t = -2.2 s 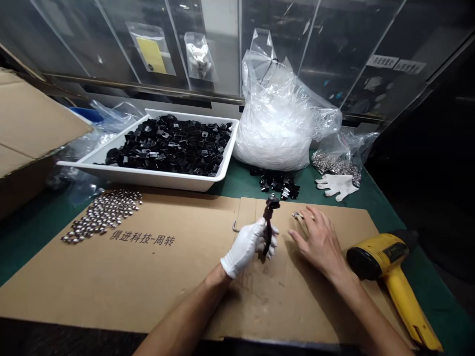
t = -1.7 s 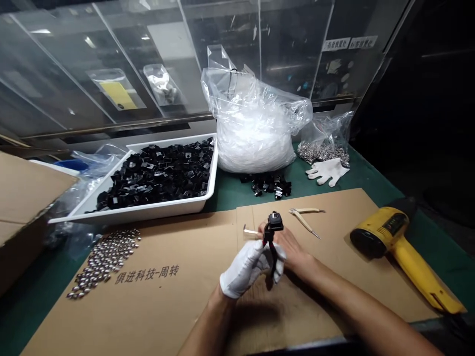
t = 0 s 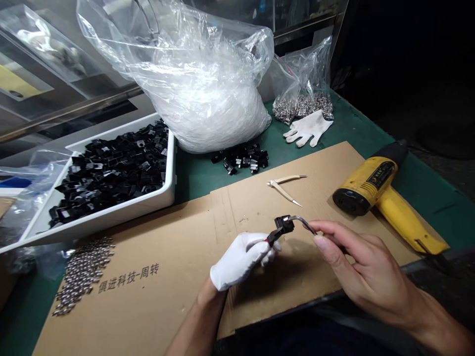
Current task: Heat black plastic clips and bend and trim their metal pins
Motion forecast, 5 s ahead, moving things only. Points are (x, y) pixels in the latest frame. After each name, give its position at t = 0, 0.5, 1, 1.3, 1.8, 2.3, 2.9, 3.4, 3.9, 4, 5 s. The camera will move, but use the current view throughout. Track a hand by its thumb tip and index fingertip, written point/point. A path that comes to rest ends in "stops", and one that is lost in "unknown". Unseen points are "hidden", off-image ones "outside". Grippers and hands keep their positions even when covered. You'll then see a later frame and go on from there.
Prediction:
black and red pliers: (271, 239) (277, 242) (280, 242) (280, 241) (279, 238) (278, 235) (279, 230) (281, 238) (287, 246) (285, 247) (288, 253)
black plastic clip: (284, 224) (288, 220) (289, 217) (287, 215) (285, 213) (283, 211) (288, 212) (296, 218) (304, 230) (303, 232) (307, 244)
metal hex key: (306, 223) (309, 224) (306, 221) (302, 221) (297, 220) (299, 220) (302, 220) (318, 226) (341, 232) (342, 233) (344, 241)
left hand: (270, 242)/(279, 256) (277, 239)/(283, 266) (278, 238)/(289, 266) (275, 235)/(290, 259) (276, 233)/(289, 256) (278, 231)/(288, 261) (281, 237)/(284, 260) (288, 243)/(282, 263) (292, 251)/(281, 270) (291, 252)/(280, 270) (297, 259)/(281, 267)
right hand: (320, 242)/(307, 228) (318, 243)/(306, 229) (312, 239)/(301, 221) (308, 239)/(300, 222) (303, 237)/(297, 221) unknown

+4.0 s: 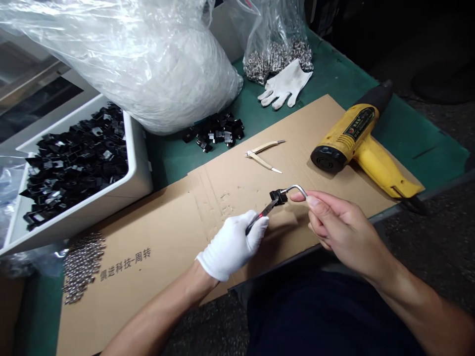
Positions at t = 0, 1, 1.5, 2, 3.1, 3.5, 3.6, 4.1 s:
black and red pliers: (261, 216) (267, 221) (267, 224) (268, 226) (76, 204) (72, 196) (123, 202) (258, 219)
black plastic clip: (278, 198) (285, 210) (282, 209) (282, 209) hidden hidden hidden hidden
metal hex key: (302, 191) (301, 199) (299, 199) (299, 201) hidden hidden (293, 205) (293, 203)
left hand: (266, 218)/(258, 236) (275, 224)/(262, 234) (275, 227)/(259, 237) (274, 231)/(258, 236) (90, 200)/(97, 208) (87, 218)/(68, 202) (132, 221)/(120, 202) (254, 235)/(250, 222)
right hand: (310, 197)/(292, 195) (310, 199)/(301, 213) (308, 204)/(310, 214) (308, 204)/(308, 215) unknown

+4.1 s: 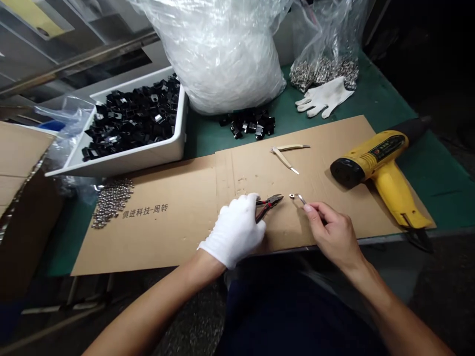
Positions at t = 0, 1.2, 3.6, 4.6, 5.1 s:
black and red pliers: (266, 206) (283, 205) (238, 190) stops
metal hex key: (302, 201) (309, 198) (281, 191) stops
yellow heat gun: (380, 160) (380, 160) (379, 189) (322, 203) (321, 202)
small metal pin: (292, 196) (297, 194) (252, 177) stops
left hand: (259, 217)/(259, 206) (299, 203)/(288, 215) (242, 193)/(238, 204) (242, 196)/(238, 205) (243, 196)/(237, 204)
right hand: (307, 208)/(304, 210) (322, 205)/(316, 208) (374, 232)/(363, 213) (329, 232)/(319, 236) (330, 230)/(317, 226)

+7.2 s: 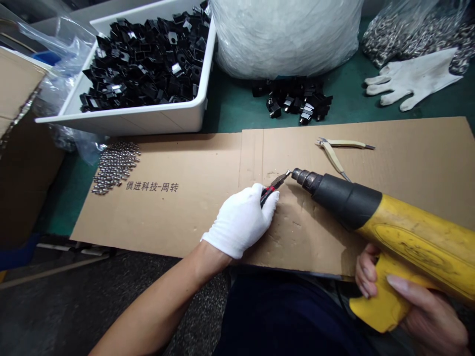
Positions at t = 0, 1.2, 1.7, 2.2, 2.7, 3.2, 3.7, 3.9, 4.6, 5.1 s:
black and red pliers: (271, 189) (261, 180) (255, 175) (267, 186) (396, 259) (383, 266) (365, 252) (323, 222) (280, 207) (284, 236)
yellow heat gun: (399, 235) outside outside stops
small metal pin: (288, 173) (280, 162) (269, 159) (279, 160) (448, 234) (433, 247) (398, 230) (344, 194) (288, 178) (293, 204)
left hand: (274, 196)/(265, 200) (267, 185)/(263, 191) (260, 183)/(256, 184) (283, 196)/(268, 205) (426, 333)/(413, 304) (417, 331)/(384, 299) (377, 288)/(368, 282) (342, 243)/(328, 245) (299, 218)/(292, 234) (285, 231)/(291, 251)
right hand: (387, 272)/(369, 256) outside (405, 235)/(419, 194) (385, 258)/(368, 249) (346, 310)/(332, 304) (336, 321)/(327, 314) (334, 325)/(329, 322) (353, 306)/(348, 289) (332, 346)/(316, 318) (324, 209)/(323, 213)

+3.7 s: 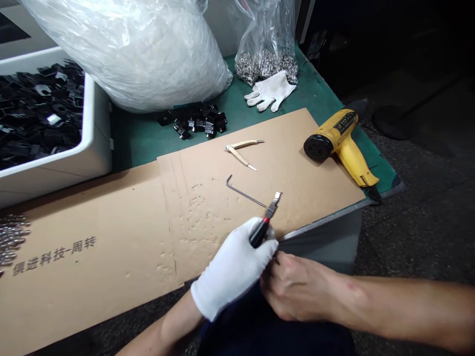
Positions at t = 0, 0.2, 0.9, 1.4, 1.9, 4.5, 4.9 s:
black and red pliers: (265, 222) (232, 213) (196, 217) (207, 239) (204, 232) (223, 267) (226, 267)
cream-handled cutters: (240, 151) (240, 151) (240, 151) (240, 151) (231, 152) (227, 245) (234, 245)
small metal pin: (278, 196) (240, 186) (195, 190) (208, 209) (207, 202) (223, 248) (226, 248)
left hand: (276, 242)/(271, 242) (247, 223)/(242, 229) (212, 219)/(216, 234) (203, 235)/(220, 249) (205, 226)/(219, 241) (220, 271)/(231, 295) (221, 273)/(235, 296)
right hand: (271, 290)/(271, 290) (276, 266)/(274, 255) (257, 306)/(247, 293) (242, 202)/(244, 206) (227, 162)/(234, 146) (211, 247)/(241, 260) (219, 248)/(246, 260)

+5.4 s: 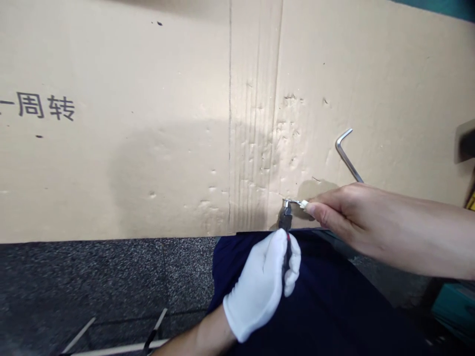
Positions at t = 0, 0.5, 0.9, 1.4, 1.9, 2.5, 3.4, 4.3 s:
black and red pliers: (286, 229) (286, 233) (284, 231) (281, 229) (283, 229) (284, 233) (279, 232) (276, 235)
cream-handled cutters: (305, 205) (304, 207) (305, 207) (322, 206) (315, 207) (301, 215) (311, 203) (310, 202)
left hand: (284, 228)/(298, 260) (282, 226)/(298, 255) (278, 225)/(295, 253) (274, 222)/(291, 255) (273, 221)/(295, 254) (274, 223)/(297, 255) (270, 224)/(292, 260) (270, 227)/(278, 266)
right hand: (305, 210)/(328, 232) (307, 214)/(330, 237) (311, 216)/(325, 236) (307, 212)/(321, 224) (310, 209)/(301, 206) (300, 211)/(289, 208) (319, 205)/(315, 199) (317, 207)/(312, 201)

